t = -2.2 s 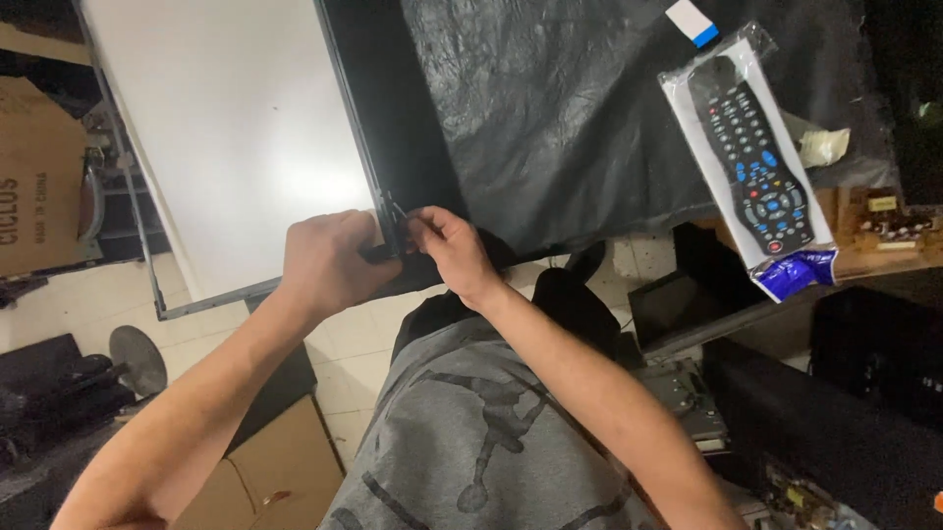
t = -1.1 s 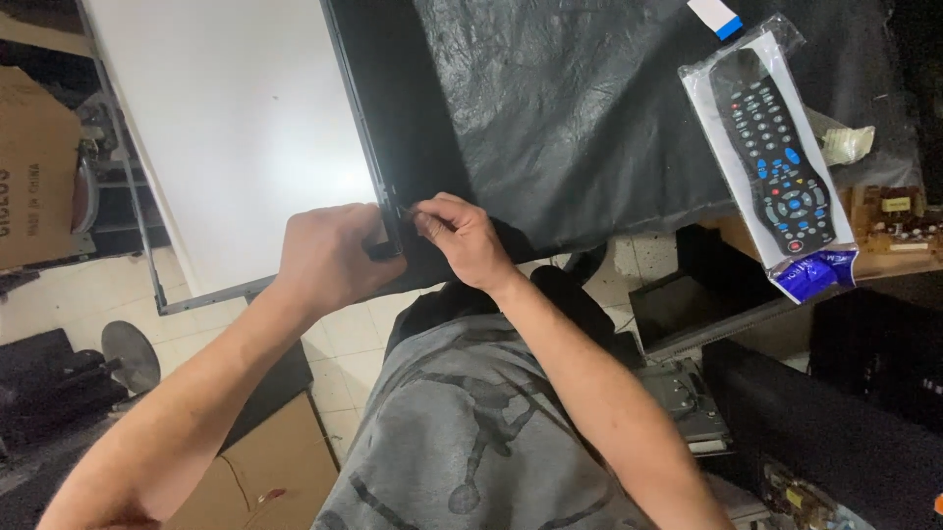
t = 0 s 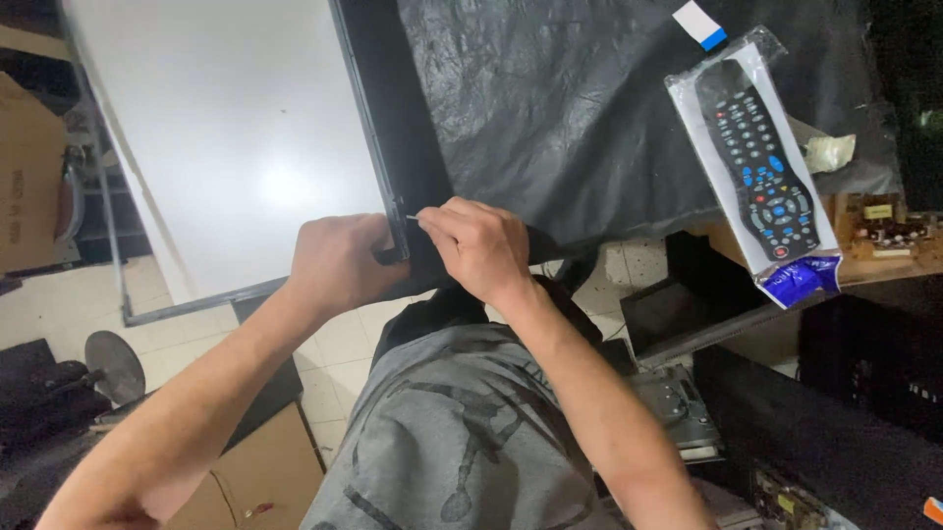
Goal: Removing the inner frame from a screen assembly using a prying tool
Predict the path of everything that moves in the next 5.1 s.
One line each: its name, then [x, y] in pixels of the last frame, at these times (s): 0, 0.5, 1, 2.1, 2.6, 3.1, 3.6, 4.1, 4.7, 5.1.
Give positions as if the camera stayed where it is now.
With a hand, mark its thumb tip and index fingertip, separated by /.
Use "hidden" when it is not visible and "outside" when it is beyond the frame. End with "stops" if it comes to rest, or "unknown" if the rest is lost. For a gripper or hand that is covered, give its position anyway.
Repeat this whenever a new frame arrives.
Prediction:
white screen panel with black frame: [221, 96] [221, 95] [220, 90] [197, 10] outside outside outside outside outside outside
small yellow-handled screwdriver: [439, 227] [460, 254] [468, 250] [467, 253] [465, 255] [461, 245] outside outside outside outside
left hand: [405, 265]/[374, 259] [423, 266]/[398, 248] [435, 229]/[420, 241] [360, 9]/[350, 13] outside outside outside outside outside outside
right hand: [428, 217]/[419, 220] [442, 223]/[435, 220] [450, 214]/[435, 221] [451, 219]/[433, 233] [448, 220]/[429, 241] [450, 222]/[430, 243] outside outside outside outside

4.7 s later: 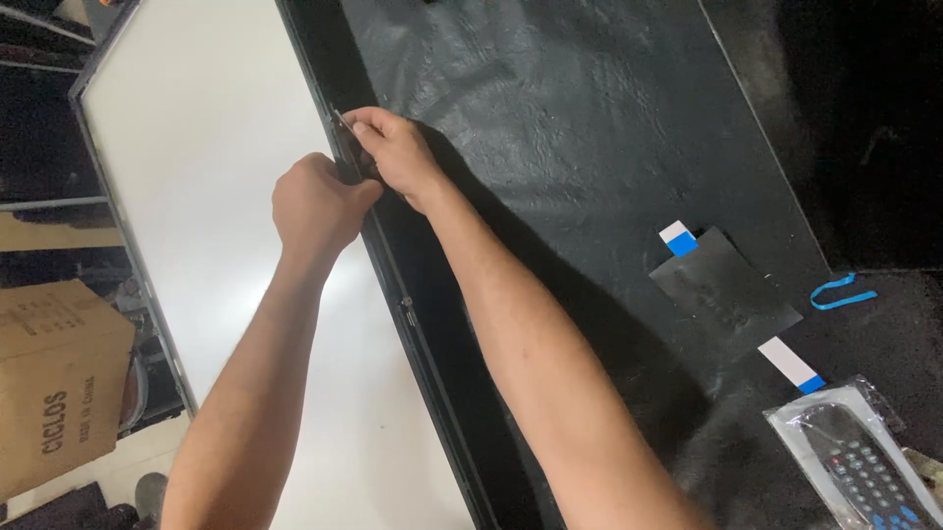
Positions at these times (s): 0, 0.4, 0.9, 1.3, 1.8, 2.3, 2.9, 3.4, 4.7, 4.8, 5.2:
white screen panel with black frame: [236, 265] [237, 259] [236, 261] [235, 261] [229, 252] [227, 255] [230, 254] [225, 254] [282, 223] [281, 252] [287, 280]
small yellow-handled screwdriver: [358, 141] [365, 137] [353, 123] [351, 122] [351, 128] [357, 133] [373, 155] [378, 138] [455, 149] [456, 154] [472, 183]
left hand: [371, 182]/[335, 189] [365, 184]/[331, 182] [360, 195]/[324, 194] [371, 180]/[326, 185] [364, 182]/[323, 183] [366, 183]/[326, 183] [365, 185]/[336, 186] [372, 178]/[358, 178] outside [326, 20]/[313, 47] outside
right hand: [357, 125]/[343, 118] [358, 119]/[349, 105] [346, 111]/[336, 98] [348, 117]/[335, 98] [342, 114]/[330, 97] [344, 118]/[332, 103] [350, 126]/[341, 109] [364, 125]/[350, 129] [449, 130]/[437, 116] stops

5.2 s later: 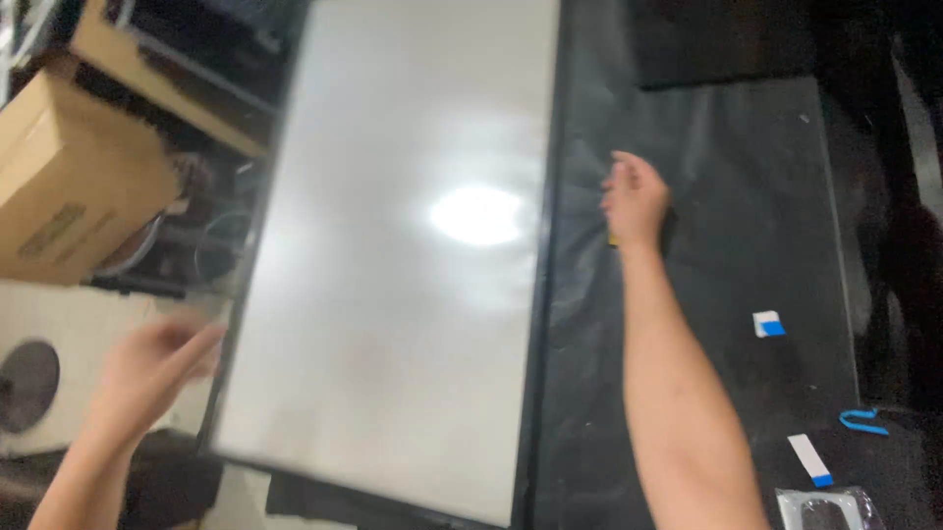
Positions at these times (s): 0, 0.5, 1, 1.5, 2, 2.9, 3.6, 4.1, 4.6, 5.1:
white screen panel with black frame: [413, 206] [413, 206] [413, 206] [418, 187] [421, 208] [384, 196] [384, 136] [391, 165] [359, 95] [386, 100]
small yellow-handled screwdriver: [613, 213] [201, 395] [58, 379] [65, 206] [178, 110] outside outside outside outside outside
left hand: [225, 333]/[210, 374] [169, 444]/[176, 424] [70, 370]/[70, 385] [96, 209]/[77, 230] unknown
right hand: [623, 165]/[614, 154] [208, 341]/[212, 338] [84, 307]/[116, 293] [210, 152]/[243, 141] [291, 62]/[293, 62] outside outside outside outside outside

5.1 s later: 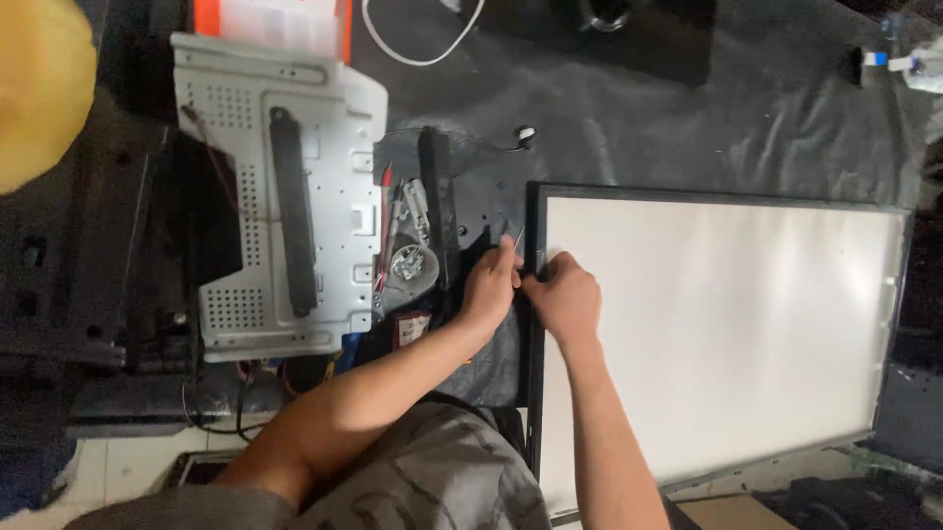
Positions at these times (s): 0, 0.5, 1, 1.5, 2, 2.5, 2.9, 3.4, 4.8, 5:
white screen panel with black frame: [729, 336] [704, 329] [689, 313] [693, 314] [696, 315] [693, 314] [694, 312] [693, 311] [715, 289] [717, 285]
small yellow-handled screwdriver: [510, 261] [519, 258] [535, 229] [542, 232] [543, 232] [543, 230] [541, 229] [534, 225] [547, 200] [548, 206]
left hand: [507, 239]/[523, 267] [519, 250]/[523, 265] [544, 210]/[543, 240] [558, 213]/[550, 245] [561, 214]/[547, 245] [561, 214]/[547, 246] [557, 212]/[543, 244] [552, 211]/[531, 243] [556, 213]/[516, 223] [563, 217]/[525, 225]
right hand: [527, 280]/[547, 279] [534, 297]/[551, 285] [550, 307]/[565, 292] [557, 315]/[573, 300] [559, 318]/[578, 303] [555, 318]/[573, 303] [555, 315]/[574, 303] [554, 313]/[572, 301] [521, 320]/[540, 315] [515, 280]/[538, 291]

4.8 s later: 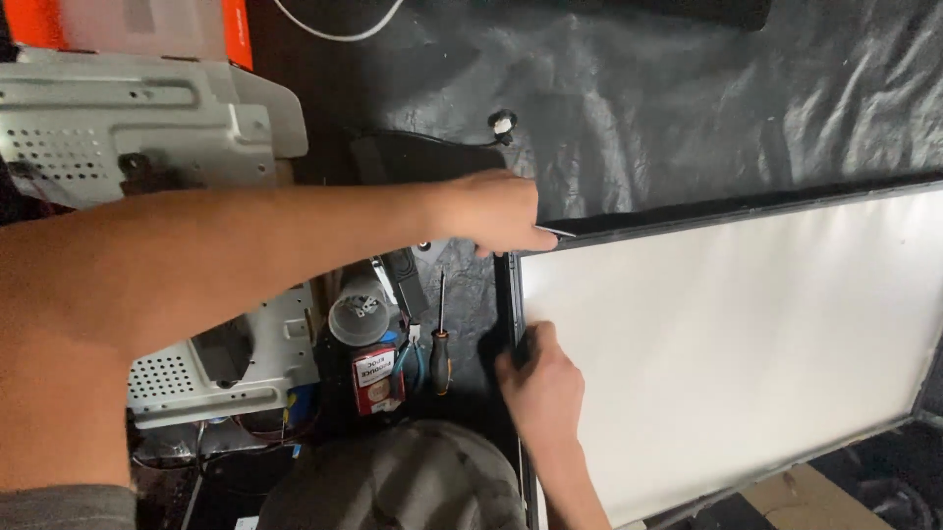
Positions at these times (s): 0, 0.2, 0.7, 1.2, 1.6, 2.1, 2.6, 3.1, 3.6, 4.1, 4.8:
white screen panel with black frame: [744, 350] [748, 346] [741, 343] [735, 346] [736, 345] [725, 336] [729, 323] [724, 313] [727, 311] [737, 311] [749, 314]
small yellow-handled screwdriver: [530, 225] [532, 233] [531, 230] [528, 227] [531, 228] [527, 205] [546, 229] [528, 240] [547, 241] [560, 247] [567, 249]
left hand: [542, 240]/[490, 257] [551, 248]/[501, 259] [546, 246]/[500, 260] [546, 243]/[504, 258] [547, 241]/[503, 258] [565, 214]/[511, 237] [570, 232]/[534, 235] [548, 245]/[523, 258] [563, 247]/[532, 232] [580, 256]/[546, 248] [590, 260]/[556, 250]
right hand: [504, 355]/[527, 348] [497, 309]/[526, 319] [531, 295]/[524, 330] [526, 293]/[525, 330] [529, 297]/[526, 335] [502, 298]/[529, 311] [518, 317]/[547, 328] [530, 328]/[554, 339] [533, 329]/[556, 340] [540, 331]/[562, 339] [545, 335]/[568, 343]

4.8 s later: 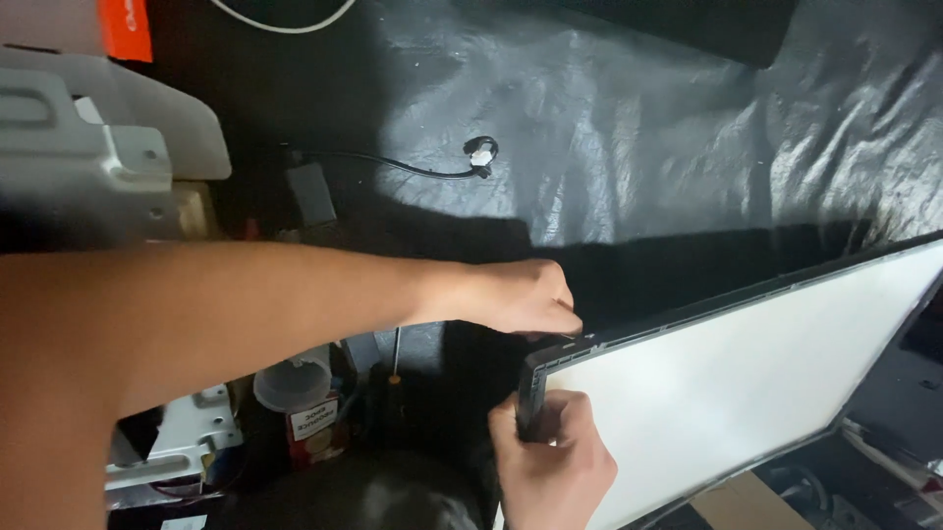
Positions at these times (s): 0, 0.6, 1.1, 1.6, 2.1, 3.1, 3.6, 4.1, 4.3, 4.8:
white screen panel with black frame: [734, 412] [726, 410] [722, 401] [719, 405] [717, 398] [727, 457] [727, 480] [699, 439] [704, 421] [722, 406]
small yellow-handled screwdriver: [545, 312] [502, 276] [519, 300] [520, 307] [488, 262] [458, 515] hidden hidden hidden [464, 487]
left hand: [569, 325]/[532, 315] [541, 282]/[508, 287] [539, 310]/[509, 285] [536, 317]/[505, 302] [544, 246]/[511, 275] [504, 522]/[471, 496] outside/[468, 517] [468, 486]/[422, 472] [467, 472]/[430, 464] [519, 453]/[452, 464]
right hand: [512, 403]/[537, 416] [503, 390]/[527, 396] [505, 395]/[528, 400] [503, 397]/[526, 403] [487, 377]/[519, 369] [600, 509]/[598, 483] outside [813, 525]/[820, 509] [849, 455]/[865, 446] [901, 353]/[899, 352]

